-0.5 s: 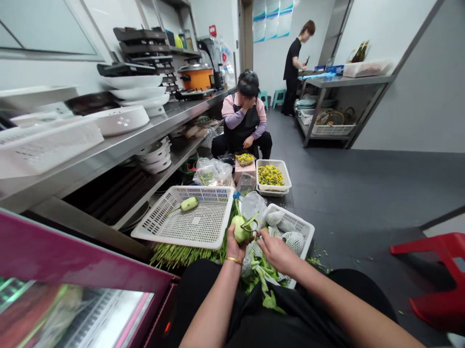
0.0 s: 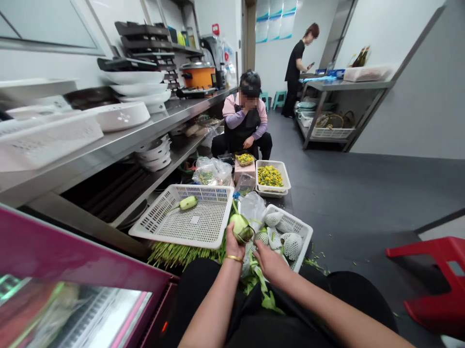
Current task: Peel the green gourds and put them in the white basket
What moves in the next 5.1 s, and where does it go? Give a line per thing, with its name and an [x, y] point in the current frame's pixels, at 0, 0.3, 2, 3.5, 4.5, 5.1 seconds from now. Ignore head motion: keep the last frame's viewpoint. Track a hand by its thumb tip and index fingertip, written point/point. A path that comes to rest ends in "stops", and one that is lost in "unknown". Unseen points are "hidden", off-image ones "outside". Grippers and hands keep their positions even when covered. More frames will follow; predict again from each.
small round green gourd: [240, 228] [240, 231] [245, 236] [240, 233] [231, 231] [223, 229]
metal vegetable peeler: [251, 238] [257, 225] hidden [260, 253] [252, 229] [249, 227]
left hand: [233, 221]/[239, 221] [233, 223]/[240, 220] [241, 227]/[250, 225] [240, 226]/[245, 224] [228, 222]/[234, 219] [224, 218]/[232, 214]
right hand: [258, 255]/[255, 248] [262, 238]/[259, 238] unknown

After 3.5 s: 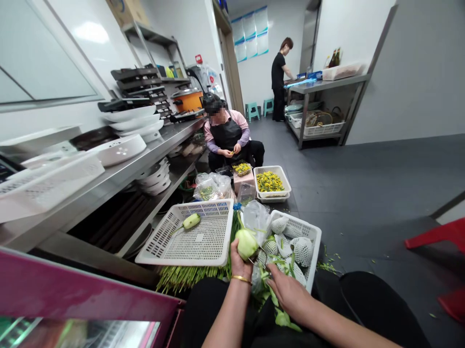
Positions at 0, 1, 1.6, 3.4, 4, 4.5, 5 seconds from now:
small round green gourd: [246, 244] [237, 242] [229, 241] [207, 220] stops
metal vegetable peeler: [262, 262] [251, 238] [248, 236] [317, 215] [299, 242] [295, 210] [311, 224]
white foam net sleeve: [303, 251] [303, 251] [303, 251] [303, 251] [303, 257] [288, 232] [286, 240]
left hand: [240, 237]/[246, 234] [227, 234]/[233, 231] [224, 231]/[231, 226] [214, 201]/[213, 204] [286, 255]/[287, 253] [277, 244]/[279, 248] [301, 250]/[296, 242]
right hand: [271, 276]/[265, 266] [259, 259]/[255, 254] [253, 251]/[249, 252] [315, 222]/[316, 220] [299, 245]/[301, 244] [292, 216]/[292, 218] [308, 224]/[308, 226]

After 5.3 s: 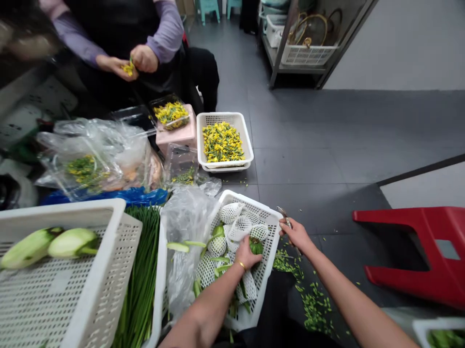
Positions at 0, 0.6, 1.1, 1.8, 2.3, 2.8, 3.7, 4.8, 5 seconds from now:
metal vegetable peeler: [285, 217] [271, 327] hidden hidden hidden hidden hidden hidden hidden

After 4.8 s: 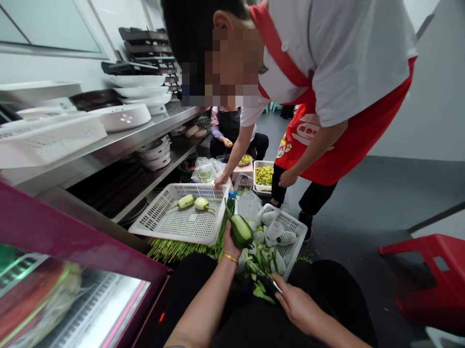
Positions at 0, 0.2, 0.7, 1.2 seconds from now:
large dark green gourd: [241, 231] [246, 235] [261, 240] [284, 322]
metal vegetable peeler: [270, 280] [273, 241] [297, 306] [336, 285]
left hand: [230, 222]/[236, 220] [234, 223]/[245, 224] [254, 229]/[259, 229] [277, 309]/[283, 283]
right hand: [280, 293]/[272, 277] [279, 255]/[272, 243] [302, 317]/[289, 299] [326, 292]/[315, 277]

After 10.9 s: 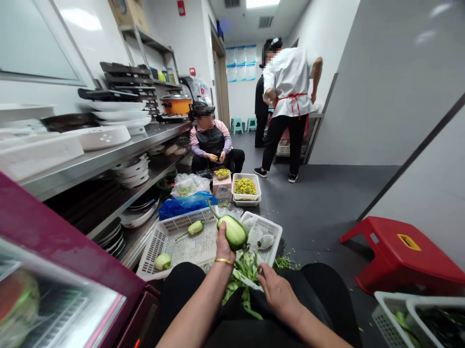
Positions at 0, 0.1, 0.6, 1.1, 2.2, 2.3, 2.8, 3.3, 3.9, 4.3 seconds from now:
large dark green gourd: [224, 230] [221, 230] [240, 249] [234, 240] [221, 233] [222, 231] [226, 241] [225, 235] [226, 243] [215, 237]
metal vegetable peeler: [256, 269] [267, 292] [254, 234] [264, 243] [261, 297] [276, 290] [249, 267] [243, 247] [240, 227] [259, 274]
right hand: [262, 277]/[258, 271] [270, 292]/[266, 292] [260, 245]/[255, 239] [271, 258]/[264, 254] [264, 305]/[257, 300] [277, 296]/[268, 292] [254, 281]/[245, 271] [248, 266]/[244, 252] [245, 239]/[240, 232] [261, 282]/[254, 278]

